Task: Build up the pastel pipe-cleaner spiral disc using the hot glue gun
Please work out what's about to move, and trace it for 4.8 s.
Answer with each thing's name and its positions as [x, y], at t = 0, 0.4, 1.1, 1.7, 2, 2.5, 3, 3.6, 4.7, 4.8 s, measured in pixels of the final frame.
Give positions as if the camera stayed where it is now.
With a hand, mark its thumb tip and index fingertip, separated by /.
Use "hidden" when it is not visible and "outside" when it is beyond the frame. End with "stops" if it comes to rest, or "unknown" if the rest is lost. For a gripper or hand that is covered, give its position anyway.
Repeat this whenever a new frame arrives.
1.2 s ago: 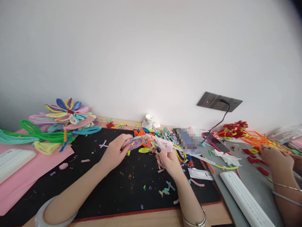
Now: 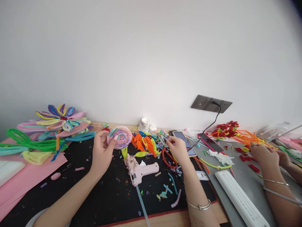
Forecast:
pastel pipe-cleaner spiral disc: [121, 137] [124, 140] [125, 142] [126, 142] stops
short pale pink pipe-cleaner piece: hidden hidden hidden [156, 132] [157, 132] [150, 135] [154, 137] [157, 145] [153, 144] [153, 144]
left hand: [117, 137]/[109, 134] [119, 140]/[113, 135] [121, 142]/[115, 135] [121, 142]/[116, 136] [122, 143]/[117, 136] stops
right hand: [167, 141]/[165, 145] [163, 136]/[158, 135] [159, 132]/[158, 136] [161, 134]/[156, 134] [162, 133]/[158, 133] [152, 139]/[153, 139] [152, 140]/[154, 141] [150, 147]/[150, 145] [151, 144]/[153, 147] [151, 145]/[152, 147]

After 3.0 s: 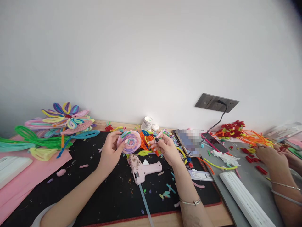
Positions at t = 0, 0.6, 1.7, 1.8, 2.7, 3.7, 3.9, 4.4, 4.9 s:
short pale pink pipe-cleaner piece: [158, 136] [160, 144] [157, 143] [156, 143] [156, 142] [156, 144] [157, 143] [157, 145] [157, 142]
right hand: [156, 139]/[157, 140] [154, 146]/[154, 144] [154, 143]/[157, 146] [154, 144]/[156, 146] [154, 142]/[158, 142] [154, 142]/[156, 142] [156, 141]/[155, 140] [156, 139]/[152, 140] [155, 141]/[158, 142]

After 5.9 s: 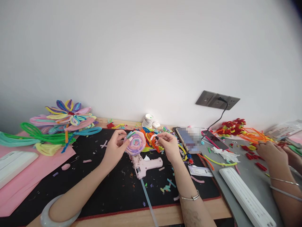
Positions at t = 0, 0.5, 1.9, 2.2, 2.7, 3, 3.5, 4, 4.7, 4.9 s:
pastel pipe-cleaner spiral disc: [135, 143] [138, 145] [141, 156] [142, 156] [141, 155] stops
short pale pink pipe-cleaner piece: [154, 136] [155, 134] [150, 138] [147, 139] [146, 140] stops
left hand: [132, 138]/[126, 135] [134, 139]/[130, 132] [136, 149]/[139, 142] [136, 150]/[139, 142] [135, 149]/[139, 145] [135, 148]/[139, 145] [133, 147]/[137, 144] [132, 147]/[136, 143] [134, 145]/[136, 143] [136, 144]/[136, 142]
right hand: [156, 138]/[157, 137] [159, 136]/[158, 133] [155, 138]/[155, 138] [153, 140]/[152, 141] [153, 141]/[152, 144] [154, 141]/[151, 144] [156, 142]/[149, 141] [155, 143]/[147, 142] stops

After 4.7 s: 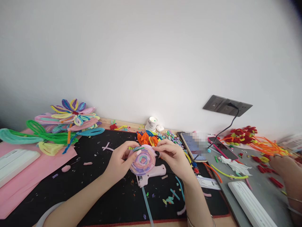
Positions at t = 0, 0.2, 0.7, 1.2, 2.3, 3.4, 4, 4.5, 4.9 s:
pastel pipe-cleaner spiral disc: [143, 160] [143, 161] [144, 161] [145, 162] [145, 158] [144, 160] [131, 141] [131, 141] [135, 149]
pink hot glue gun: [146, 177] [146, 177] [146, 177] [146, 177] [146, 177] [146, 177] [144, 173] [168, 148] [164, 149]
left hand: [137, 151]/[139, 148] [139, 150]/[139, 147] [140, 150]/[139, 146] [141, 152]/[142, 147] [140, 150]/[141, 144] [142, 153]/[143, 144] [127, 135]/[122, 131] [127, 138]/[126, 133] [132, 144]/[136, 141]
right hand: [158, 152]/[151, 152] [159, 152]/[151, 151] [159, 153]/[152, 149] [159, 151]/[152, 146] [153, 154]/[148, 144] [150, 156]/[145, 145] [155, 180]/[144, 167] [161, 152]/[161, 155] [158, 152]/[159, 157]

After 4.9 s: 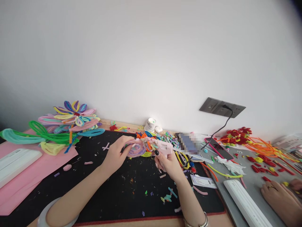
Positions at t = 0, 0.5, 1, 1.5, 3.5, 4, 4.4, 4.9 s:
pastel pipe-cleaner spiral disc: [134, 148] [134, 148] [134, 146] [133, 145] [120, 133] [124, 137] [132, 144] [137, 150]
pink hot glue gun: [162, 148] [163, 147] [163, 146] [163, 146] [145, 165] [143, 172] stops
left hand: [131, 143]/[135, 141] [131, 143]/[134, 140] [130, 142]/[132, 139] [129, 141]/[131, 137] [115, 128]/[111, 126] [121, 131]/[116, 128] [130, 137]/[125, 133] [134, 142]/[131, 138]
right hand: [156, 151]/[157, 156] [156, 150]/[157, 155] [158, 149]/[157, 156] [158, 148]/[157, 155] [146, 172]/[145, 164] [158, 155]/[155, 157] [167, 142]/[163, 142] [166, 137]/[164, 136]

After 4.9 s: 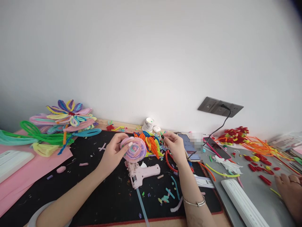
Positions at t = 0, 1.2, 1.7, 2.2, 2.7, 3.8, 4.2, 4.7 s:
pastel pipe-cleaner spiral disc: [134, 150] [139, 158] [139, 158] [140, 158] [139, 158] [136, 153] stops
short green pipe-cleaner piece: [163, 134] [145, 149] [145, 149] [145, 148] [144, 148] [139, 142] stops
left hand: [131, 143]/[128, 138] [133, 151]/[137, 149] [134, 153]/[140, 149] [133, 152]/[138, 149] [134, 153]/[138, 149] [132, 147]/[133, 143] stops
right hand: [163, 137]/[162, 136] [152, 148]/[146, 150] [152, 148]/[144, 150] [154, 147]/[150, 149] [153, 148]/[150, 149] [146, 153]/[142, 142] stops

